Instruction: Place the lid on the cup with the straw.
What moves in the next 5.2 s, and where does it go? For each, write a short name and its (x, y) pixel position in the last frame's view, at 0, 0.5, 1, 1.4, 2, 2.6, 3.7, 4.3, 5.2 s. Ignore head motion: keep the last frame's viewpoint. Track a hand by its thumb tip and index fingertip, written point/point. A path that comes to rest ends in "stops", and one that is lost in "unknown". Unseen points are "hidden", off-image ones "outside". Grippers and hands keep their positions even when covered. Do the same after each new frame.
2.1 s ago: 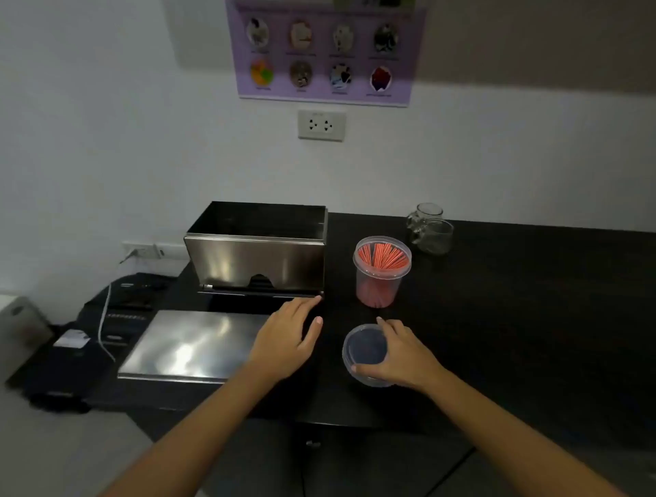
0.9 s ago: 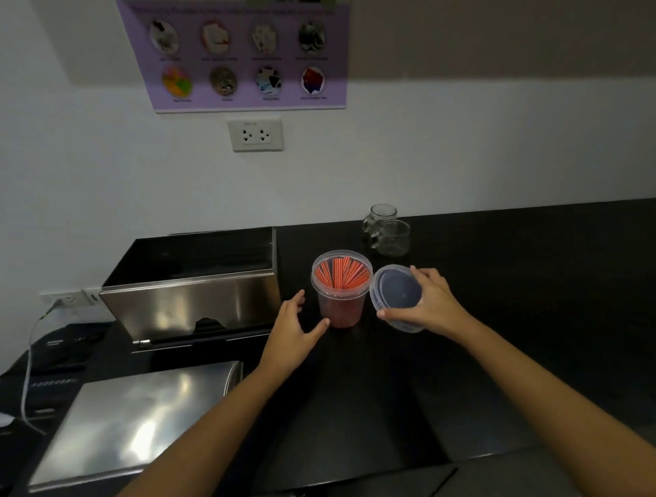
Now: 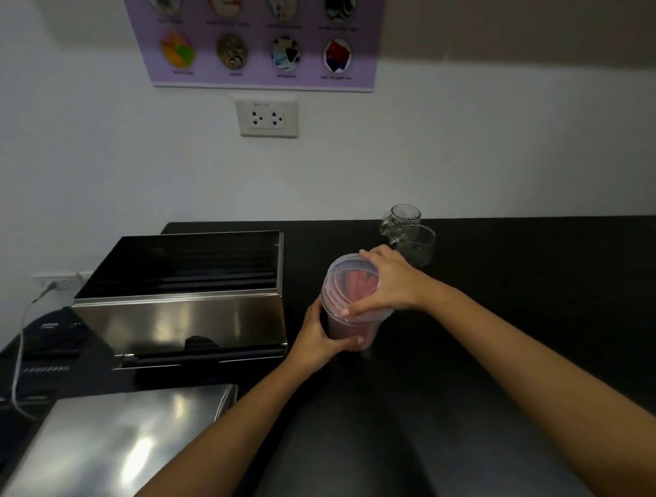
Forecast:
left hand: (364, 343)/(332, 291) (368, 338)/(344, 291) (368, 337)/(342, 293) (367, 337)/(342, 294) (368, 337)/(340, 293) (367, 338)/(341, 294) (365, 345)/(356, 297) (360, 380)/(324, 329) (215, 454)/(227, 402)
right hand: (342, 314)/(356, 248) (344, 315)/(343, 251) (344, 322)/(341, 257) (335, 318)/(351, 261) (352, 320)/(343, 259) (355, 323)/(356, 255) (348, 323)/(356, 262) (376, 298)/(380, 259) (272, 358)/(281, 316)

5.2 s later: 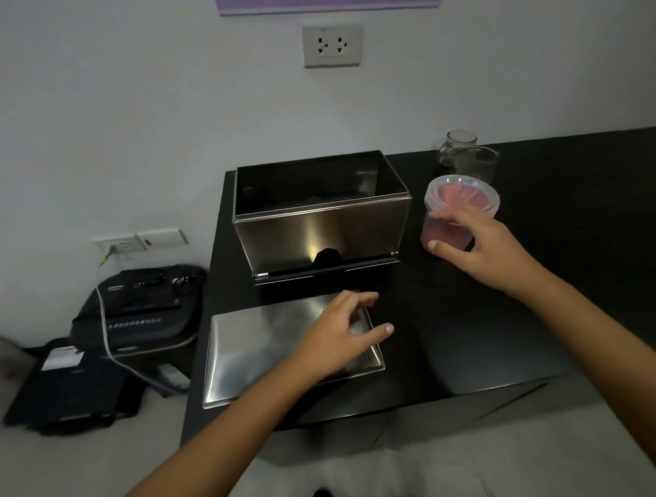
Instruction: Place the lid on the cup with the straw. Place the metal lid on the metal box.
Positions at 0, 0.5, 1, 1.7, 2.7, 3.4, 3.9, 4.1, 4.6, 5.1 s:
rectangular steel lid: (287, 346) (287, 346) (293, 344) (286, 342) (292, 340) (326, 274) (335, 208) (324, 186) (310, 160) (318, 170)
left hand: (390, 326)/(379, 292) (279, 342)/(272, 322) (230, 352)/(197, 332) (240, 351)/(215, 335) (240, 353)/(212, 330) (218, 278)/(207, 260) (234, 209)/(222, 201) (232, 183)/(221, 180) (240, 160)/(234, 163) (246, 169)/(234, 169)
right hand: (428, 244)/(426, 211) (367, 307)/(364, 280) (359, 325)/(365, 308) (344, 316)/(359, 312) (339, 302)/(350, 298) (408, 237)/(397, 230) (421, 155)/(419, 164) (395, 146)/(397, 150) (370, 131)/(375, 130) (372, 139)/(378, 134)

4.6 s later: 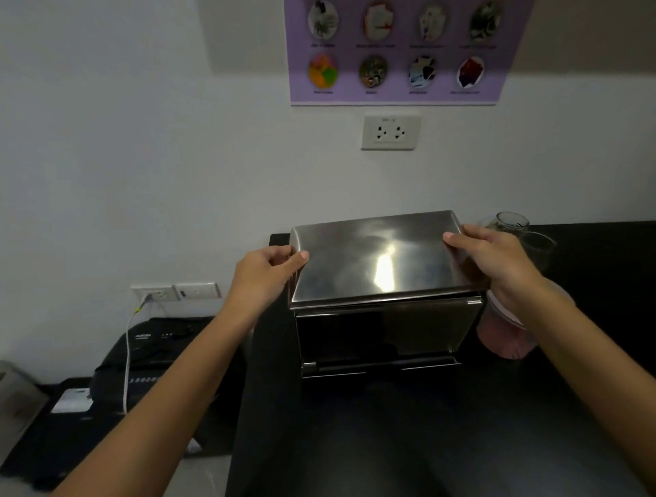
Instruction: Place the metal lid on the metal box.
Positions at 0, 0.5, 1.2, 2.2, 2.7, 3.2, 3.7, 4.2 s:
rectangular steel lid: (381, 258) (384, 263) (382, 269) (378, 274) (376, 278) (379, 276) stops
left hand: (308, 250)/(297, 248) (311, 258)/(295, 252) (317, 264)/(296, 252) (294, 254)/(293, 255) (292, 253)/(298, 258) (289, 276)/(294, 271) (285, 300)/(297, 293) (287, 288)/(297, 286)
right hand: (442, 232)/(450, 233) (439, 235)/(442, 226) (438, 243)/(451, 232) (446, 236)/(434, 244) (441, 244)/(430, 243) (464, 271)/(448, 259) (477, 293)/(456, 280) (468, 276)/(455, 274)

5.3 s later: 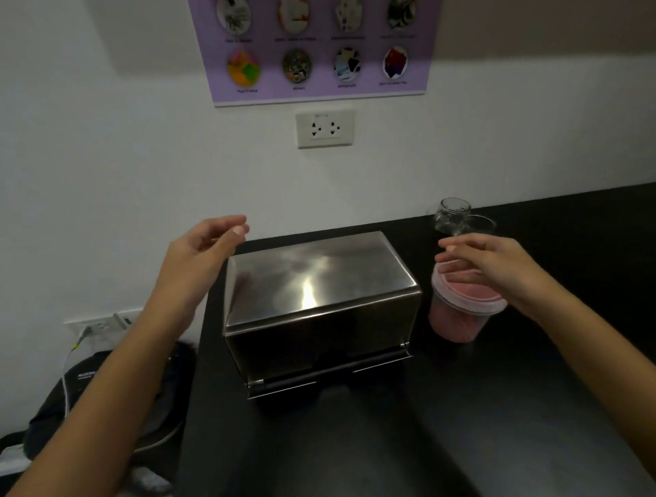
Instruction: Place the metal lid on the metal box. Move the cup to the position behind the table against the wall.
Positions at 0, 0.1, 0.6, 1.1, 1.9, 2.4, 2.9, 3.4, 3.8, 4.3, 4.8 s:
clear round plastic lid: (470, 286) (470, 286) (470, 286) (470, 286) (462, 283) (457, 258) (434, 231) (418, 216) (417, 209) (414, 204) (410, 200)
clear plastic cup of red straws: (462, 308) (462, 308) (462, 308) (462, 308) (466, 302) (458, 276) (436, 248) (420, 233) (418, 226) (415, 222) (410, 217)
left hand: (240, 228)/(248, 218) (264, 223)/(272, 212) (412, 211)/(415, 198) (499, 299)/(457, 264) (477, 322)/(440, 287) (471, 289)/(436, 263) (447, 256)/(409, 239) (421, 240)/(398, 228) (420, 230)/(401, 221) (417, 224)/(402, 216) (411, 219)/(391, 214)
right hand: (446, 246)/(437, 240) (462, 247)/(453, 240) (510, 230)/(502, 218) (526, 268)/(519, 255) (486, 331)/(470, 285) (472, 298)/(464, 263) (446, 267)/(441, 241) (428, 248)/(428, 228) (423, 241)/(423, 223) (418, 237)/(419, 218) (414, 232)/(415, 214)

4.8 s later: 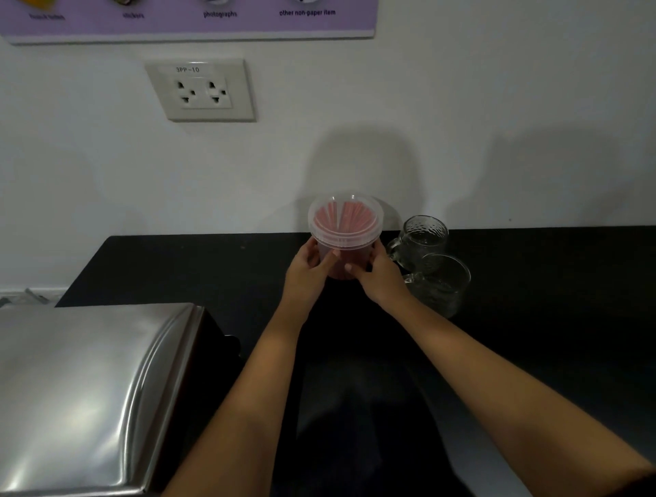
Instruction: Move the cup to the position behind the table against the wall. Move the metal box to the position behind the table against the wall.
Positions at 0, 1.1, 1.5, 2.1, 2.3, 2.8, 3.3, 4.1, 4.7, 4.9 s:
rectangular steel lid: (67, 400) (67, 400) (67, 400) (67, 400) (67, 400) (67, 400) (41, 377) (127, 292) (177, 231) (184, 217)
steel dispenser box: (190, 410) (190, 410) (190, 410) (190, 410) (190, 410) (190, 410) (85, 441) (155, 353) (198, 290) (204, 274)
left hand: (337, 249)/(319, 233) (330, 247)/(308, 234) (365, 340)/(346, 303) outside outside outside outside (41, 387)/(48, 344) (113, 304)/(102, 266) (120, 287)/(112, 252)
right hand: (345, 266)/(361, 234) (350, 257)/(377, 236) (390, 305)/(404, 284) (326, 450)/(336, 410) (253, 495)/(276, 443) outside/(212, 437) outside/(198, 375) (177, 392)/(236, 311) (218, 308)/(258, 256) (231, 290)/(260, 250)

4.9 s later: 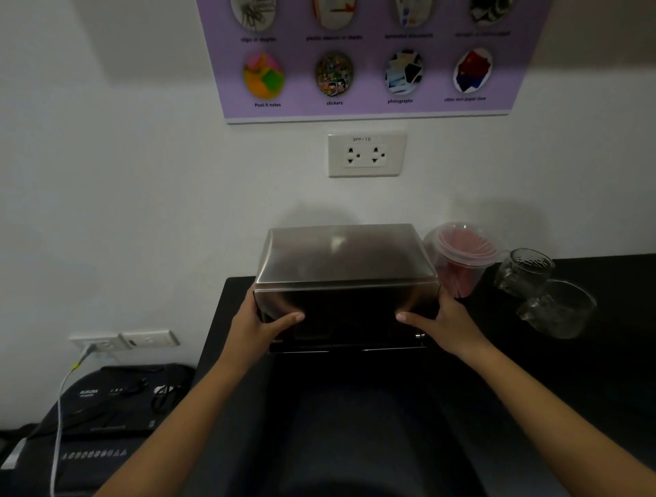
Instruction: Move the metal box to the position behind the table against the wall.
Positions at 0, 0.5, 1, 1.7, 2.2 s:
rectangular steel lid: (344, 255) (344, 242) (344, 239) (344, 238) (351, 238)
steel dispenser box: (346, 306) (347, 289) (347, 286) (347, 286) (354, 284)
left hand: (301, 319)/(276, 289) (305, 303)/(278, 270) (305, 297)/(279, 266) (306, 296)/(277, 267) (313, 295)/(283, 265)
right hand: (398, 317)/(409, 282) (395, 299)/(403, 272) (393, 294)/(402, 269) (394, 293)/(402, 268) (399, 293)/(408, 268)

